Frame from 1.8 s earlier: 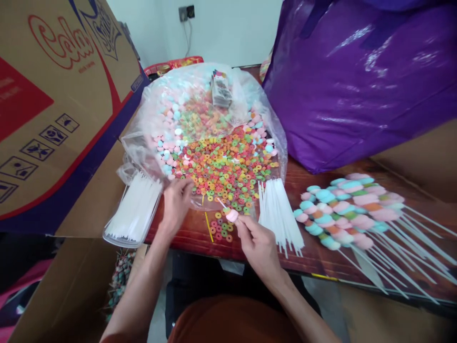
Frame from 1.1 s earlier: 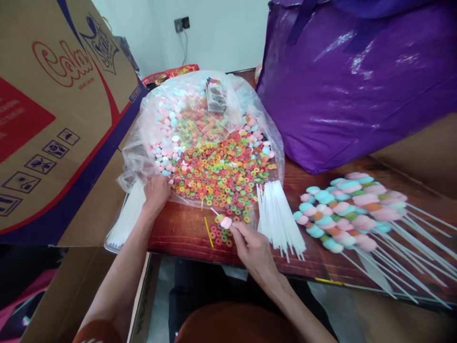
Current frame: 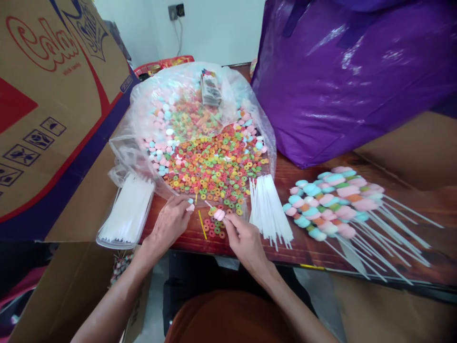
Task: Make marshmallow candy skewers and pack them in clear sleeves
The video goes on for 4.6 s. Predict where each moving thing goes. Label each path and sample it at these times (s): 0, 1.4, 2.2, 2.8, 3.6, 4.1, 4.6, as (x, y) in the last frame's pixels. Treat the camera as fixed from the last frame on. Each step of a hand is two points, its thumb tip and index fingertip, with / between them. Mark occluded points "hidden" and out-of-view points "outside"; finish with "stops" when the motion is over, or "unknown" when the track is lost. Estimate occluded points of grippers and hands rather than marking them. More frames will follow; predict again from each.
marshmallow candy skewer: (219, 215) (216, 218) (210, 220) (213, 213) (229, 213) (229, 214) (221, 216)
pale blue and pink marshmallow: (191, 207) (192, 206) (198, 206) (207, 206) (222, 203) (222, 205) (211, 207)
left hand: (191, 207)/(195, 211) (193, 207)/(196, 200) (198, 209)/(198, 202) (201, 208)/(208, 199) (208, 199)/(215, 197) (210, 202)/(219, 201) (207, 203)/(207, 200)
right hand: (227, 220)/(223, 225) (224, 223)/(219, 227) (218, 224)/(211, 229) (221, 217)/(216, 222) (237, 220)/(231, 225) (237, 220)/(231, 224) (230, 220)/(224, 224)

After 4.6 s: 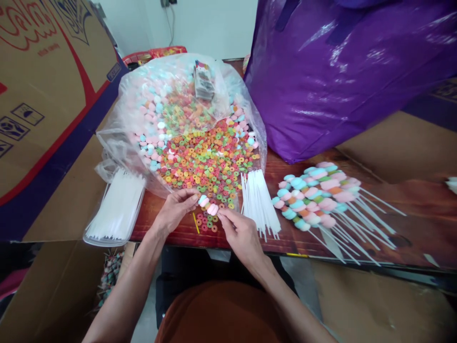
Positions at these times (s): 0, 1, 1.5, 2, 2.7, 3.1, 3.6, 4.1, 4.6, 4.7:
pale blue and pink marshmallow: (204, 201) (214, 198) (211, 200) (210, 200) (209, 200) (209, 200) (208, 199) (200, 204) stops
blue and white marshmallow: hidden hidden hidden hidden (186, 192) (194, 200) (191, 197) (189, 193) (191, 195) (193, 194)
orange candy ring: (198, 196) (210, 194) (207, 196) (206, 196) (204, 196) (204, 195) (204, 195) (195, 200) stops
left hand: (200, 197)/(199, 194) (178, 179)/(181, 177) (154, 157)/(154, 148) (172, 169)/(170, 166) (186, 195)/(189, 185) (195, 202)/(199, 199) (194, 201)/(196, 191) (190, 195)/(188, 187) (193, 198)/(191, 191) (194, 198)/(193, 191)

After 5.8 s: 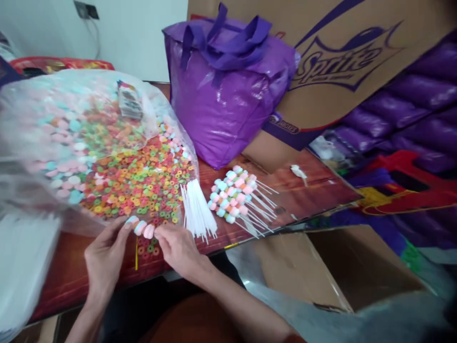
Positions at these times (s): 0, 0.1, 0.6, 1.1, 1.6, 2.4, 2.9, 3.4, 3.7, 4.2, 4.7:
marshmallow candy skewer: (148, 232) (170, 220) hidden hidden hidden hidden hidden hidden hidden hidden hidden
pale blue and pink marshmallow: (140, 228) (162, 216) hidden hidden hidden hidden hidden hidden hidden hidden hidden
blue and white marshmallow: (132, 222) (153, 211) hidden hidden hidden hidden hidden hidden hidden hidden hidden
white skewer stick: hidden hidden hidden hidden hidden (145, 215) (125, 216) (134, 211) (131, 213) (126, 217) (129, 224)
pale pink and white marshmallow: hidden hidden hidden hidden hidden (104, 205) (113, 228) (128, 222) (127, 225) (127, 224) (109, 218)
left hand: (130, 223)/(127, 215) (131, 224)/(128, 216) (125, 226)/(125, 220) (115, 217)/(119, 210) (80, 187)/(85, 178) (103, 206)/(107, 202) (120, 229)/(124, 218) (117, 225)/(123, 225) (127, 226)/(127, 220) (120, 224)/(125, 215) (111, 219)/(110, 211)
right hand: (160, 234)/(155, 243) (182, 222)/(174, 229) (258, 182)/(256, 182) (195, 208)/(195, 208) (199, 207)/(197, 209) (157, 221)/(154, 223) (132, 227)/(128, 222) (126, 224)/(128, 227) (124, 225)/(127, 231) (129, 223)/(134, 233) (146, 232)/(126, 222)

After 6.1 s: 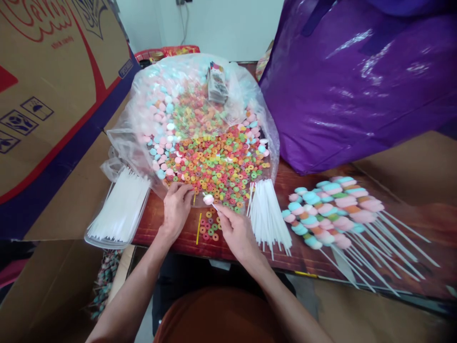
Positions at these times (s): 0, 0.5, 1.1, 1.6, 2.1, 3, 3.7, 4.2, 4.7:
pale pink and white marshmallow: (208, 199) (209, 200) (206, 200) (201, 201) (200, 201) (206, 207) (206, 208) (216, 206) (216, 207)
pink marshmallow: hidden hidden hidden hidden hidden hidden (167, 177) (198, 210) (197, 212)
red-orange candy ring: hidden hidden (195, 192) (192, 195) (188, 194) (202, 201) (202, 204) (211, 201) (212, 202)
left hand: (191, 191)/(195, 190) (195, 191)/(195, 190) (198, 192)/(194, 190) (195, 195)/(192, 191) (193, 194)/(190, 194) (170, 175)/(177, 170) (169, 178)/(174, 174) (189, 200)/(195, 198) (199, 214)/(204, 212)
right hand: (221, 213)/(210, 203) (222, 214)/(211, 204) (221, 214)/(210, 204) (217, 216)/(204, 204) (216, 215)/(205, 212) (213, 212)/(208, 217) (213, 213)/(209, 219) (223, 211)/(218, 217) (223, 212)/(218, 218)

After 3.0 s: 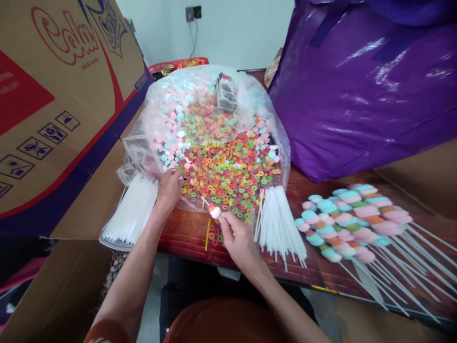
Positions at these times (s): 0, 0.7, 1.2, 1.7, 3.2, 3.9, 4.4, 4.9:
white skewer stick: (215, 212) (215, 214) (225, 212) (225, 212) (212, 223) (223, 218) stops
pale pink and white marshmallow: (215, 212) (215, 214) (225, 212) (225, 212) (212, 223) (223, 218) stops
pink marshmallow: hidden (176, 182) (207, 215) (206, 218) (203, 211) (215, 208) stops
red-orange candy ring: (211, 207) (211, 209) (220, 207) (221, 207) (207, 217) (219, 213) stops
left hand: (180, 180)/(186, 175) (179, 183)/(184, 179) (198, 205)/(204, 204) (208, 219)/(213, 217) (202, 216)/(206, 206) (202, 197)/(206, 195) (198, 194)/(205, 191) (199, 198)/(205, 195)
right hand: (222, 218)/(217, 223) (223, 219)/(218, 224) (232, 218)/(227, 223) (232, 218)/(227, 224) (219, 228)/(211, 230) (231, 222)/(226, 228) stops

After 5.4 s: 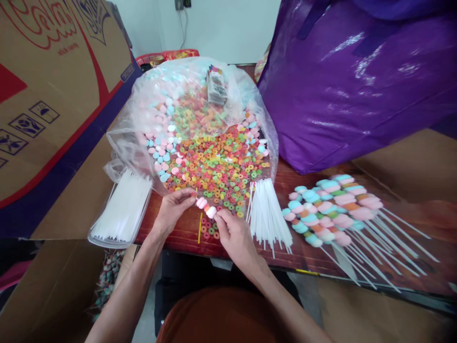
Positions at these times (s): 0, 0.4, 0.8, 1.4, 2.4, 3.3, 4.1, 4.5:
left hand: (196, 199)/(195, 192) (196, 197)/(194, 193) (196, 198)/(193, 195) (192, 198)/(191, 197) (192, 186)/(190, 185) (170, 163)/(172, 161) (190, 188)/(186, 181) (191, 194)/(189, 186)

